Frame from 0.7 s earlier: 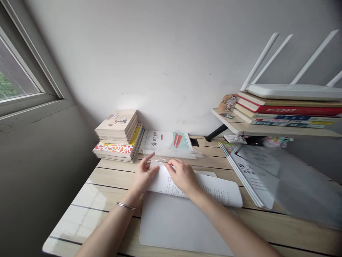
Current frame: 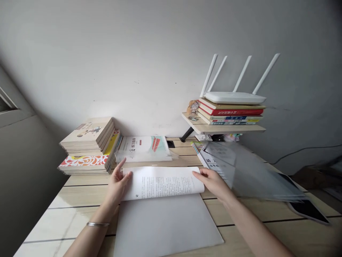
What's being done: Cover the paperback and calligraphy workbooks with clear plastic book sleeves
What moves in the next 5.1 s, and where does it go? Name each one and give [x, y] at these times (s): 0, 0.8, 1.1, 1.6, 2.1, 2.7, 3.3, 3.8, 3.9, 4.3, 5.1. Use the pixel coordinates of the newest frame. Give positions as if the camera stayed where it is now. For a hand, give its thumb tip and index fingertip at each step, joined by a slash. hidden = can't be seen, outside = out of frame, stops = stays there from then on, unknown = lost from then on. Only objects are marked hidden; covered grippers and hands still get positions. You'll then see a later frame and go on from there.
clear plastic book sleeve: [166, 211] [166, 209] [165, 208] [165, 207] [165, 207] [165, 206] [165, 206] [165, 206] [165, 206] [164, 205] [165, 203]
left hand: [132, 171]/[125, 159] [134, 175]/[125, 170] [133, 174]/[124, 172] [131, 177]/[124, 170] [129, 176]/[124, 172] [128, 173]/[123, 171] [127, 175]/[122, 171] [128, 176]/[123, 171] [128, 175]/[123, 171] [126, 175]/[122, 172] [130, 177]/[124, 170]
right hand: [192, 173]/[196, 179] [184, 168]/[185, 164] [184, 168]/[185, 170] [185, 167]/[186, 167] [186, 167]/[189, 168] [185, 165]/[187, 167] [186, 166]/[192, 170] [186, 165]/[187, 167] [186, 165]/[188, 167] [185, 162]/[187, 165] [187, 162]/[187, 162]

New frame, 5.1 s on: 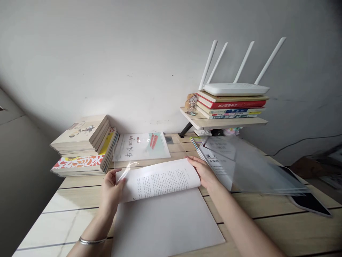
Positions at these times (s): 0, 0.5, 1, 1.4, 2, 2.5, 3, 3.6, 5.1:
white and teal calligraphy workbook: [162, 193] [162, 193] [162, 193] [162, 193] [162, 191] [161, 189] [160, 187] [161, 188] [162, 185]
clear plastic book sleeve: [164, 203] [164, 203] [164, 203] [164, 203] [164, 201] [163, 198] [162, 196] [163, 197] [164, 194]
right hand: [186, 159]/[186, 159] [187, 160]/[187, 161] [189, 161]/[189, 161] [189, 160]/[188, 162] [186, 160]/[186, 166] [187, 158]/[185, 165] [185, 160]/[185, 164] [185, 161]/[186, 166] [189, 164]/[190, 169]

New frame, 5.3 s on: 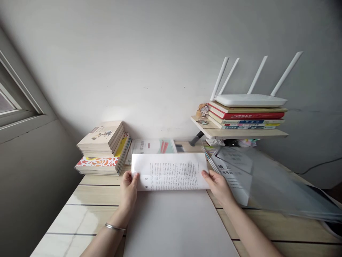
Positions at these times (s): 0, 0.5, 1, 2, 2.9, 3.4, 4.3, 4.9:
white and teal calligraphy workbook: [173, 189] [171, 188] [171, 185] [170, 185] [171, 182] stops
left hand: [138, 172]/[135, 175] [139, 175]/[135, 173] [140, 175]/[135, 172] [141, 175]/[136, 172] [138, 172]/[136, 175] [141, 174]/[136, 171] [143, 176]/[138, 169] [142, 174]/[137, 168]
right hand: [202, 171]/[206, 180] [200, 175]/[196, 172] [202, 171]/[199, 174] [201, 172]/[202, 178] [201, 175]/[197, 174] [201, 171]/[202, 177] [201, 170]/[199, 173] [202, 172]/[200, 174]

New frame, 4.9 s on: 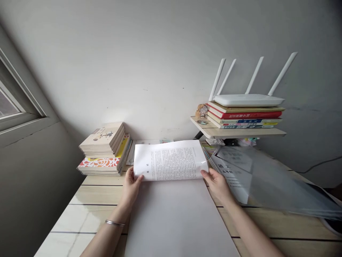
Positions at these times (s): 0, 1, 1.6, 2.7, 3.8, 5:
white and teal calligraphy workbook: [172, 181] [175, 187] [176, 216] [178, 215] [177, 192] [188, 175]
clear plastic book sleeve: [174, 194] [176, 202] [178, 227] [178, 215] [177, 192] [188, 175]
left hand: [143, 174]/[138, 169] [142, 164]/[138, 158] [129, 218]/[135, 202] [155, 171]/[150, 169] [144, 189]/[136, 187] [153, 185]/[155, 184]
right hand: [202, 171]/[200, 173] [207, 170]/[203, 162] [223, 217]/[226, 220] [184, 188]/[188, 182] [185, 163]/[185, 162] [202, 153]/[204, 154]

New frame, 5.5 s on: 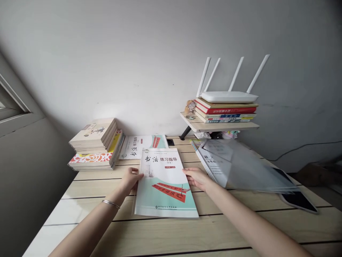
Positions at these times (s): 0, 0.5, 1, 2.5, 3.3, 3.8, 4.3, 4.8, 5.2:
white and teal calligraphy workbook: [164, 180] [164, 181] [164, 181] [164, 182] [164, 183] [165, 183] [166, 181] [160, 180] [149, 183]
clear plastic book sleeve: [164, 180] [164, 181] [164, 181] [164, 182] [164, 183] [165, 183] [166, 181] [160, 180] [149, 183]
left hand: [146, 172]/[139, 170] [144, 174]/[138, 173] [142, 176]/[140, 173] [141, 179]/[143, 174] [137, 176]/[137, 169] [137, 174]/[139, 169] [137, 174]/[134, 164] [135, 169]/[136, 167] [131, 176]/[129, 173]
right hand: [180, 170]/[182, 172] [184, 168]/[186, 167] [180, 170]/[183, 171] [180, 170]/[177, 168] [181, 171]/[178, 168] [183, 170]/[180, 166] [185, 166]/[183, 161] [177, 166]/[175, 164] [172, 166]/[169, 166]

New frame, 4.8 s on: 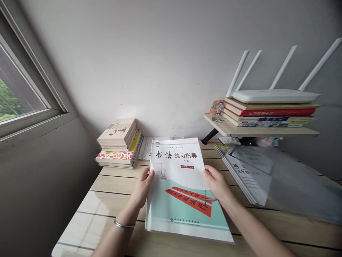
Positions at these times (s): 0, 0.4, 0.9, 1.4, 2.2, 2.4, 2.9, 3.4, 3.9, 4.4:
white and teal calligraphy workbook: [182, 185] [168, 186] [168, 186] [176, 184] [172, 183] [173, 182] [171, 178] [172, 178] [177, 173] [178, 178]
clear plastic book sleeve: [182, 185] [168, 186] [168, 186] [176, 184] [172, 183] [173, 182] [171, 178] [171, 176] [173, 153] [175, 156]
left hand: [156, 170]/[156, 167] [151, 176]/[148, 173] [148, 176]/[148, 173] [158, 166]/[157, 165] [200, 202]/[195, 188] [196, 208]/[192, 188] [183, 200]/[192, 195] [180, 198]/[183, 197] [154, 139]/[163, 135] [168, 151]/[172, 149]
right hand: [201, 172]/[197, 169] [195, 171]/[190, 170] [185, 169]/[190, 172] [204, 168]/[208, 173] [204, 181]/[208, 173] [204, 184]/[210, 175] [204, 188]/[214, 176] [203, 188]/[211, 171] [209, 208]/[208, 205] [208, 216]/[205, 213]

